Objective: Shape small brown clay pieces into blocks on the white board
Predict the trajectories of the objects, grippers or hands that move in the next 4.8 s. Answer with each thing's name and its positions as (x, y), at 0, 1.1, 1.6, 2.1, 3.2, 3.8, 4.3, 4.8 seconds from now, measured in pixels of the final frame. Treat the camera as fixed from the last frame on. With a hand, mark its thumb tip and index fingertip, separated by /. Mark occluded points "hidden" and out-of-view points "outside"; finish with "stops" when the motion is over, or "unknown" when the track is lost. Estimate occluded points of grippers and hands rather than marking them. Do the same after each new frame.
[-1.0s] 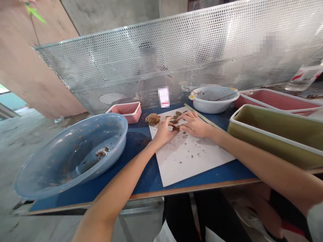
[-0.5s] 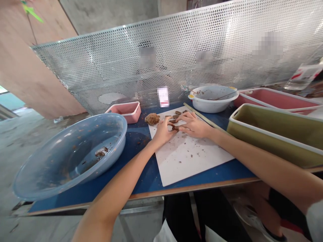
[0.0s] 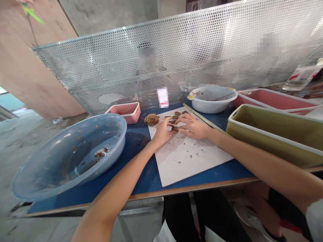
left hand: (176, 131)/(174, 119) (169, 126)/(169, 118) (164, 127)/(168, 121) (169, 132)/(168, 122) (175, 131)/(173, 120) stops
right hand: (178, 131)/(177, 132) (182, 123)/(181, 128) (179, 131)/(176, 132) (179, 132)/(173, 131) unknown

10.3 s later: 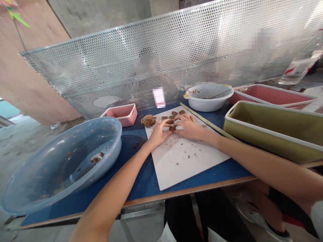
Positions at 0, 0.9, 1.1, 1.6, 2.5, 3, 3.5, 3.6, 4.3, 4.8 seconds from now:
left hand: (171, 132)/(171, 119) (167, 127)/(167, 121) (166, 127)/(167, 122) (164, 128)/(167, 122) (164, 129)/(169, 126) (165, 131)/(172, 128) stops
right hand: (173, 131)/(174, 130) (172, 130)/(174, 130) (172, 129)/(175, 129) (173, 126)/(175, 129) (175, 124)/(175, 126) unknown

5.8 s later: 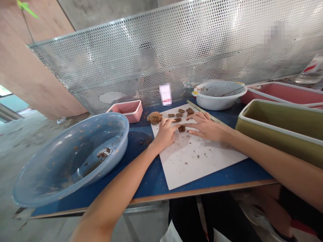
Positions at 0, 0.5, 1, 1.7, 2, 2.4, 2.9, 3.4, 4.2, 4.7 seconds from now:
left hand: (172, 131)/(182, 125) (171, 131)/(180, 130) (171, 132)/(179, 133) (170, 131)/(179, 129) (169, 131)/(178, 129) (168, 131)/(177, 129) (168, 132)/(177, 129) (169, 131)/(177, 128) stops
right hand: (189, 132)/(182, 127) (189, 129)/(184, 132) (189, 127)/(182, 128) (186, 131)/(179, 129) (183, 133)/(176, 129) (184, 129)/(178, 127) (182, 122)/(183, 123) (182, 127)/(185, 127) (184, 129)/(190, 126) (182, 132)/(183, 130)

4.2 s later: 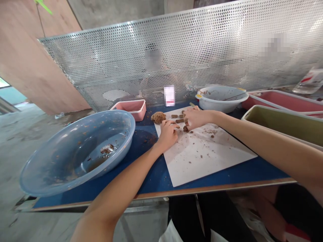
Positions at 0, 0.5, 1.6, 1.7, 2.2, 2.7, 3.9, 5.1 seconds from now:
small brown clay block: (186, 128) (184, 131) stops
left hand: (173, 131)/(180, 129) (171, 129)/(178, 127) (170, 129)/(179, 128) (170, 129)/(179, 128) (170, 129)/(178, 128) (170, 129)/(178, 128) (170, 128)/(176, 128) (173, 136)/(183, 138)
right hand: (187, 130)/(193, 127) (185, 132)/(186, 130) (187, 132)/(186, 131) (186, 134)/(186, 132) (189, 131)/(190, 132) (186, 130)/(187, 130) (183, 135)/(182, 134) (183, 133)/(184, 134)

